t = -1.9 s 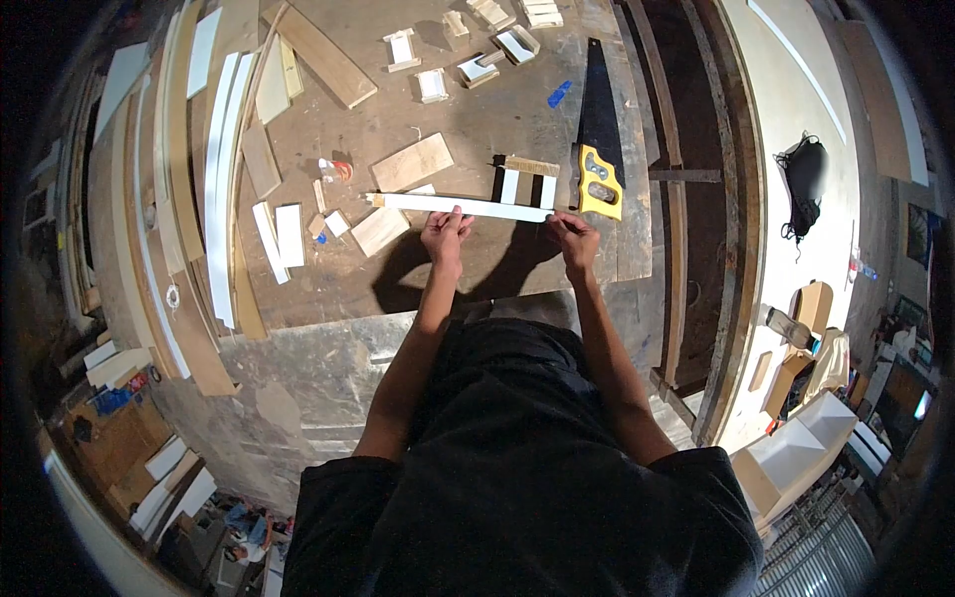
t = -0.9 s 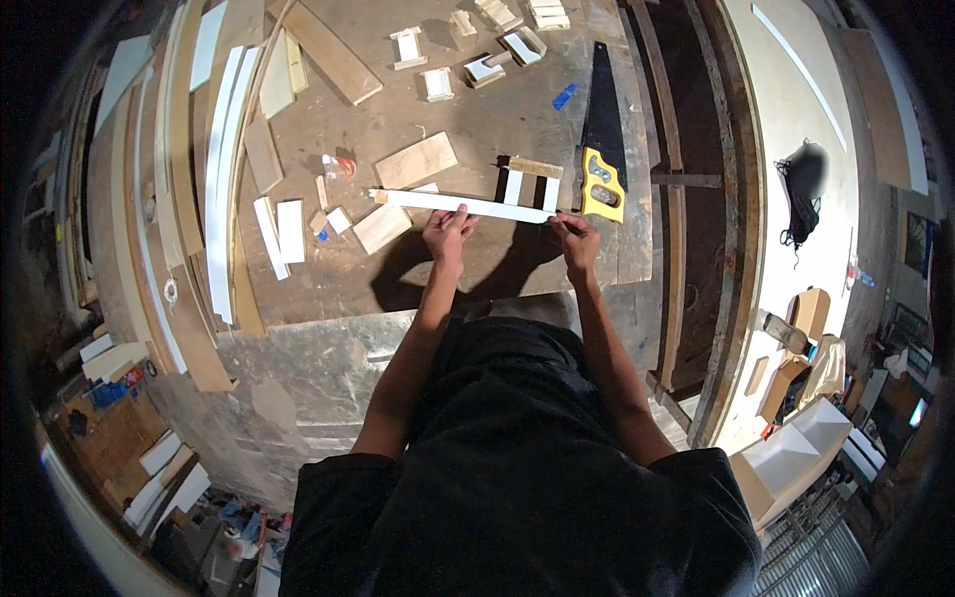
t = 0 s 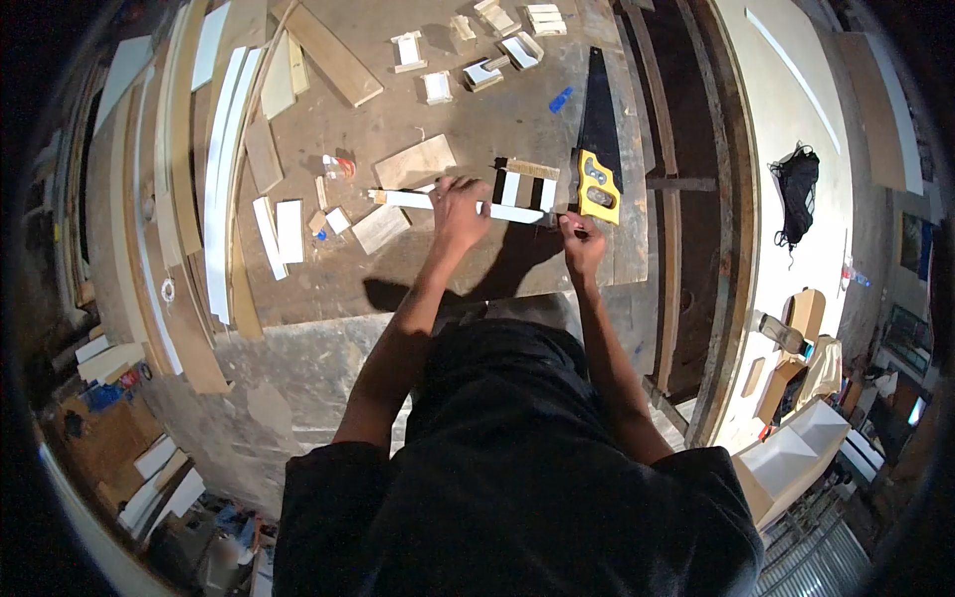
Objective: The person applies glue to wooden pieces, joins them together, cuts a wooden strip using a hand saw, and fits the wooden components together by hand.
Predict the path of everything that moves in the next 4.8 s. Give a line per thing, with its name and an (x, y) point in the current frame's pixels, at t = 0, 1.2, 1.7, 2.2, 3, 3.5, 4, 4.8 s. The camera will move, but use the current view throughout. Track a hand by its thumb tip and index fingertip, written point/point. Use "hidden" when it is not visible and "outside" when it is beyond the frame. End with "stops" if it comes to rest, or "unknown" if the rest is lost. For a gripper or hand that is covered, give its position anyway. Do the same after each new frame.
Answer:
long white wooden strip: (457, 204) (508, 246) (639, 254) (673, 282) (717, 257) (679, 191) (680, 210) (633, 259)
left hand: (483, 199)/(480, 186) (532, 237)/(521, 232) (653, 238)/(645, 238) (658, 255)/(651, 253) (671, 258)/(664, 249) (657, 222)/(655, 225) (672, 235)/(674, 231) (668, 260)/(661, 253)
right hand: (564, 217)/(567, 215) (572, 249)/(560, 245) (645, 252)/(638, 242) (682, 260)/(676, 250) (674, 256)/(672, 252) (711, 224)/(716, 214) (680, 236)/(676, 225) (677, 263)/(671, 254)

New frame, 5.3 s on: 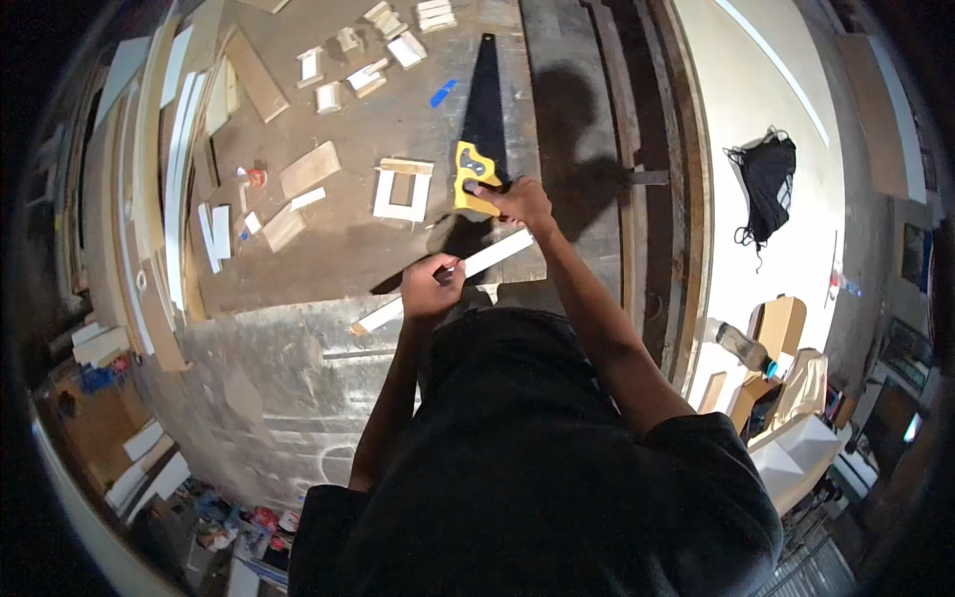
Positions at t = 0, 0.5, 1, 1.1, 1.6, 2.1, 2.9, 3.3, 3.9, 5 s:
long white wooden strip: (445, 279) (422, 286) (485, 251) (490, 245) (511, 243) (513, 243) (521, 247) stops
hand saw with yellow handle: (482, 137) (495, 136) (638, 185) (665, 189) (661, 218) (642, 226) (621, 237) (636, 226) (710, 224) (639, 186)
left hand: (463, 262)/(457, 262) (437, 270)/(433, 265) (521, 238)/(517, 236) (530, 233)/(525, 228) (541, 231)/(538, 229) (531, 235)/(538, 232) (635, 307)/(620, 315) (648, 314)/(641, 310) (623, 313)/(611, 303) (690, 320)/(667, 301)
right hand: (481, 188)/(510, 210) (503, 192)/(512, 205) (686, 215)/(677, 224) (703, 223)/(695, 235) (688, 242)/(683, 252) (671, 258)/(665, 267) (608, 326)/(631, 307) (616, 311)/(643, 290) (727, 284)/(712, 273) (637, 213)/(639, 221)

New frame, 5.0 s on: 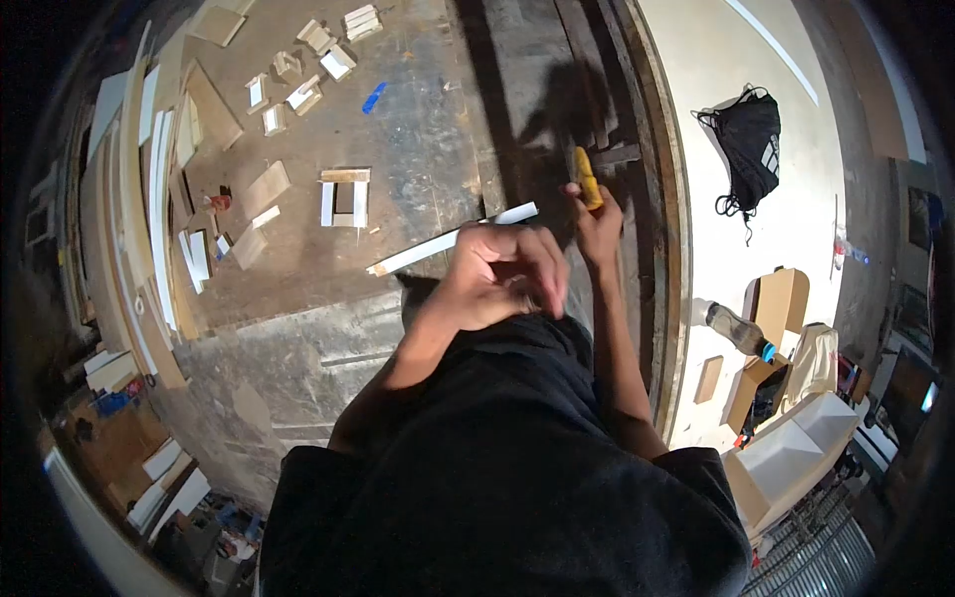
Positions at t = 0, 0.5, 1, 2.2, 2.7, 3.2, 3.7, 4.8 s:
hand saw with yellow handle: (579, 161) (538, 186) (542, 195) (532, 225) (491, 235) (485, 230) (487, 227) (489, 212)
left hand: (562, 313)/(540, 290) (470, 235)/(469, 227) (485, 233)/(482, 220) (481, 221)/(470, 214) (469, 223)/(465, 214) (476, 213)/(468, 193) (471, 203)/(459, 175) (474, 194)/(460, 166)
right hand: (570, 190)/(577, 199) (525, 201)/(537, 208) (526, 216)/(537, 215) (542, 264)/(537, 282) (489, 277)/(491, 287) (484, 269)/(493, 291) (481, 272)/(492, 295) (488, 251)/(496, 280)

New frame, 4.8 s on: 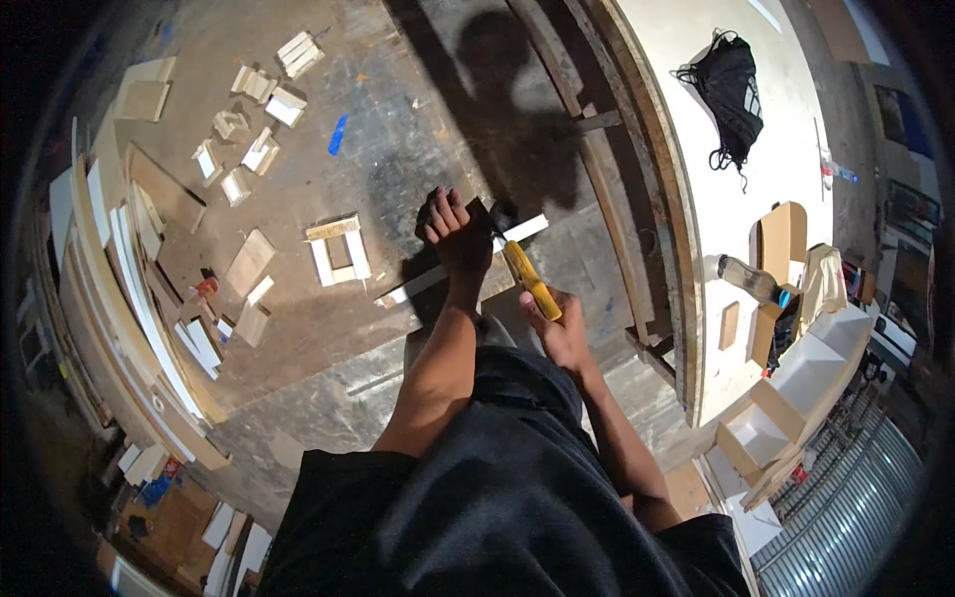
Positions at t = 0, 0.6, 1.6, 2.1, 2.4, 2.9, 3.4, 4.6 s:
right hand: (521, 294)/(534, 317) (536, 295)/(542, 312) (527, 305)/(536, 321) (521, 302)/(530, 315) (526, 309)/(533, 319) (525, 296)/(535, 306) (531, 314)/(537, 315) (526, 303)/(534, 319)

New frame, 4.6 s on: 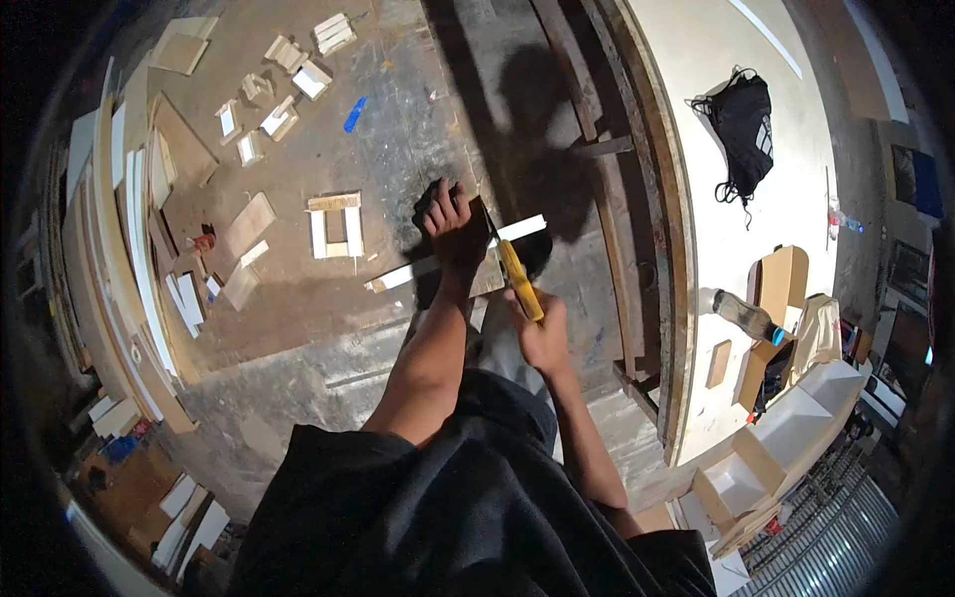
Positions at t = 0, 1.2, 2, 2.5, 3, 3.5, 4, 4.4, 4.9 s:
hand saw with yellow handle: (503, 246) (511, 247) (517, 248) (524, 264) (519, 259) (517, 253) (508, 254) (523, 274) (516, 264)
right hand: (509, 293)/(516, 312) (516, 309)/(523, 316) (525, 308)/(532, 317) (531, 321)/(548, 321) (533, 310)/(538, 319) (529, 303)/(534, 326) (524, 307)/(531, 325) (542, 333)/(541, 342) (530, 327)/(543, 326)

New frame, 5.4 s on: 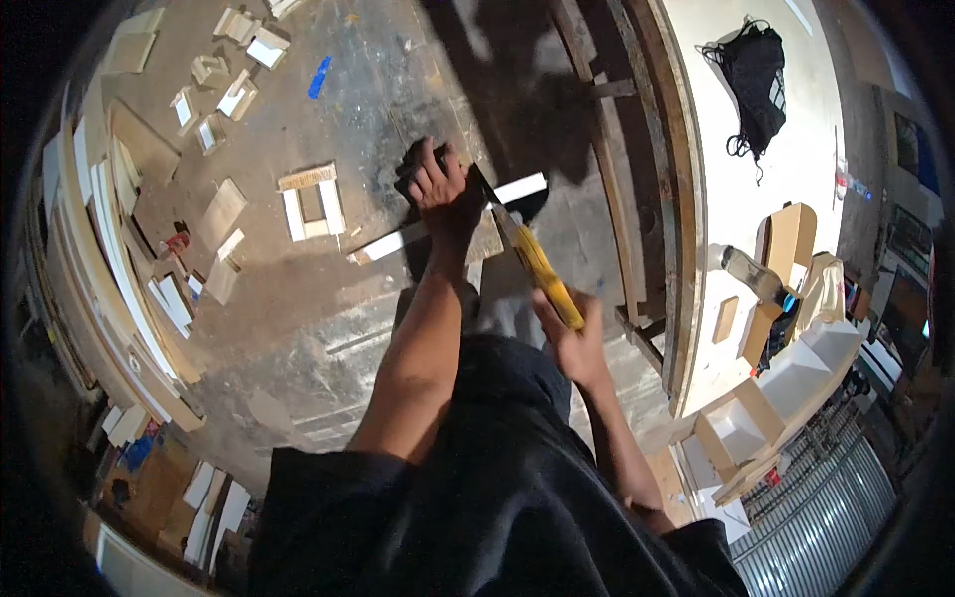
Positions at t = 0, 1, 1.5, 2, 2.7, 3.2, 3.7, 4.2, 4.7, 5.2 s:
hand saw with yellow handle: (519, 234) (530, 254) (518, 231) (527, 251) (528, 247) (552, 277) (546, 258) (548, 271) (536, 263) (531, 255)
right hand: (538, 313)/(543, 324) (547, 327)/(553, 327) (543, 307)/(545, 319) (551, 317)/(550, 325) (549, 329)/(557, 329) (564, 363)/(566, 370) (564, 332)/(564, 342) (565, 348)/(565, 362) (554, 332)/(558, 345) (552, 341)/(553, 354)

